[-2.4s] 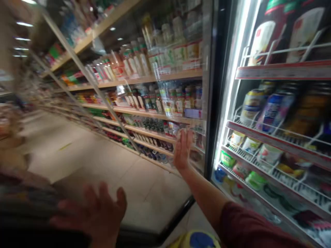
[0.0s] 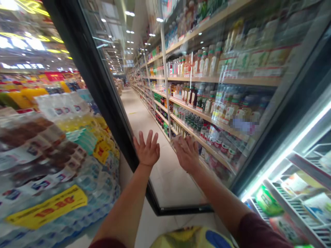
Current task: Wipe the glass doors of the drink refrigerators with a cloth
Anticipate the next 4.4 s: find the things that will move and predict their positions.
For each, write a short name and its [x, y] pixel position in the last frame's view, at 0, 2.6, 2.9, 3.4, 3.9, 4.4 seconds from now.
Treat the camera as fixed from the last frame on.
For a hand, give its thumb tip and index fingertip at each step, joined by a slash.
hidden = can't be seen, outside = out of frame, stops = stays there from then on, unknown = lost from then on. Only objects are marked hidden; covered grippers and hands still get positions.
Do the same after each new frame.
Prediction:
beige patterned cloth: [181, 141] hidden hidden hidden hidden outside
glass refrigerator door: [181, 96] outside outside outside outside outside

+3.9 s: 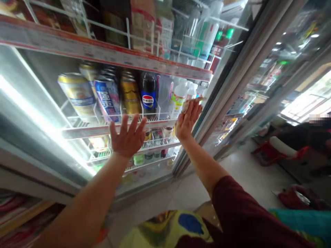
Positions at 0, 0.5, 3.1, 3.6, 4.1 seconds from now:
beige patterned cloth: [190, 107] [146, 135] hidden hidden [140, 175]
tan plastic chair: [208, 215] [208, 215] hidden outside hidden
left hand: [144, 132]/[144, 119] [150, 147]/[149, 131] unknown
right hand: [180, 116]/[186, 104] [149, 147]/[142, 139] unknown

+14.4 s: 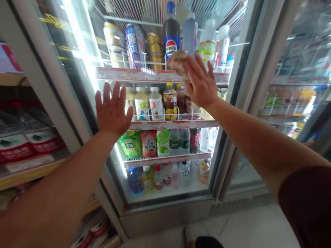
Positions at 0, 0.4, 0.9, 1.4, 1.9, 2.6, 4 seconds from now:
beige patterned cloth: [179, 63] [192, 34] [169, 67] [193, 18] [169, 27] [187, 32] [190, 89]
left hand: [133, 110]/[124, 88] [132, 109]/[124, 89] [141, 75]/[130, 48] [143, 79]/[130, 54] [144, 77]/[135, 59] [142, 81]/[129, 53] [150, 82]/[133, 58]
right hand: [183, 88]/[176, 71] [186, 66]/[181, 47] [185, 75]/[176, 57] [187, 53]/[179, 29] [177, 56]/[165, 34] [182, 64]/[174, 45] [197, 84]/[193, 86]

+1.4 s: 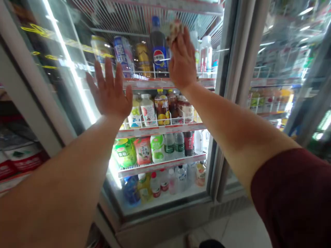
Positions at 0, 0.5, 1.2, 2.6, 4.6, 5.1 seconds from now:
beige patterned cloth: [175, 32] [154, 40] [171, 44] [179, 95] [181, 84] [168, 91]
left hand: [133, 89]/[118, 65] [133, 87]/[123, 70] [131, 90]/[117, 65] [139, 91]/[121, 69] unknown
right hand: [173, 63]/[164, 42] [164, 65]/[151, 46] [169, 73]/[161, 56] [185, 91]/[181, 92] [181, 93]/[176, 79] [173, 95]/[164, 82]

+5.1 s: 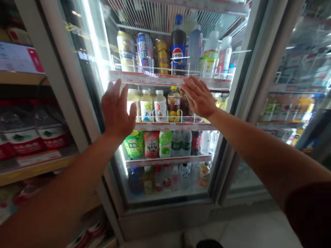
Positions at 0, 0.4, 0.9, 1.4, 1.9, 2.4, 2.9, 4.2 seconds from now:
beige patterned cloth: [185, 88] [165, 56] [147, 95] [174, 79] [172, 95] [198, 83] [215, 84] [151, 91]
left hand: [144, 108]/[134, 89] [141, 106]/[124, 82] [140, 104]/[126, 80] [139, 104]/[124, 81] [139, 104]/[124, 80] [139, 104]/[123, 81] [142, 105]/[124, 81] [135, 101]/[124, 83]
right hand: [189, 93]/[182, 79] [165, 73]/[156, 59] [158, 96]/[149, 85] [171, 97]/[162, 85] [176, 109]/[166, 99] [196, 97]/[188, 86] [216, 93]/[212, 80] [156, 107]/[143, 93]

